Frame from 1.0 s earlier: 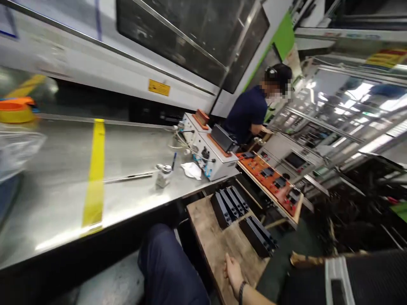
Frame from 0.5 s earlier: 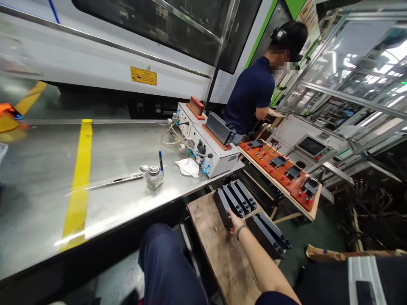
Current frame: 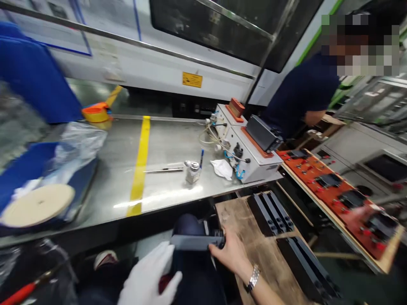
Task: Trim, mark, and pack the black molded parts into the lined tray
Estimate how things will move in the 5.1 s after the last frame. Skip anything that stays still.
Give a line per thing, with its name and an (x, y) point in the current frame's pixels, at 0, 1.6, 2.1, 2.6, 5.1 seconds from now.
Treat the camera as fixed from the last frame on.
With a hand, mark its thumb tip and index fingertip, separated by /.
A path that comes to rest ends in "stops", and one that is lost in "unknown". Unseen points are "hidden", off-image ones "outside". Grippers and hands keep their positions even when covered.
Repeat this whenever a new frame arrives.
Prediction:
black molded plastic housing: (197, 244) hidden outside outside hidden
slim metal trimming knife: (164, 170) (122, 285) outside (148, 253) outside
right hand: (213, 246)/(221, 226) (123, 297)/(110, 295) outside (119, 285)/(116, 279) outside

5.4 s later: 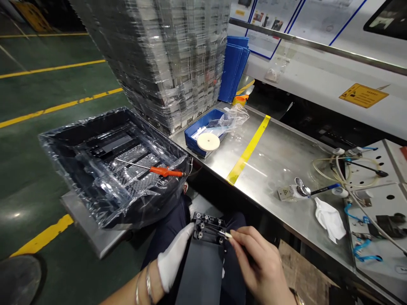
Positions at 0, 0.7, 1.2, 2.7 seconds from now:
black molded plastic housing: (203, 263) (203, 265) (204, 264) (193, 247)
slim metal trimming knife: (225, 235) (224, 246) (223, 247) (224, 212)
left hand: (200, 222)/(213, 239) (200, 222)/(212, 243) (204, 223)/(210, 240) (163, 231)/(180, 233)
right hand: (234, 243)/(227, 240) (236, 251)/(227, 248) (232, 247)/(225, 245) (231, 224)/(224, 213)

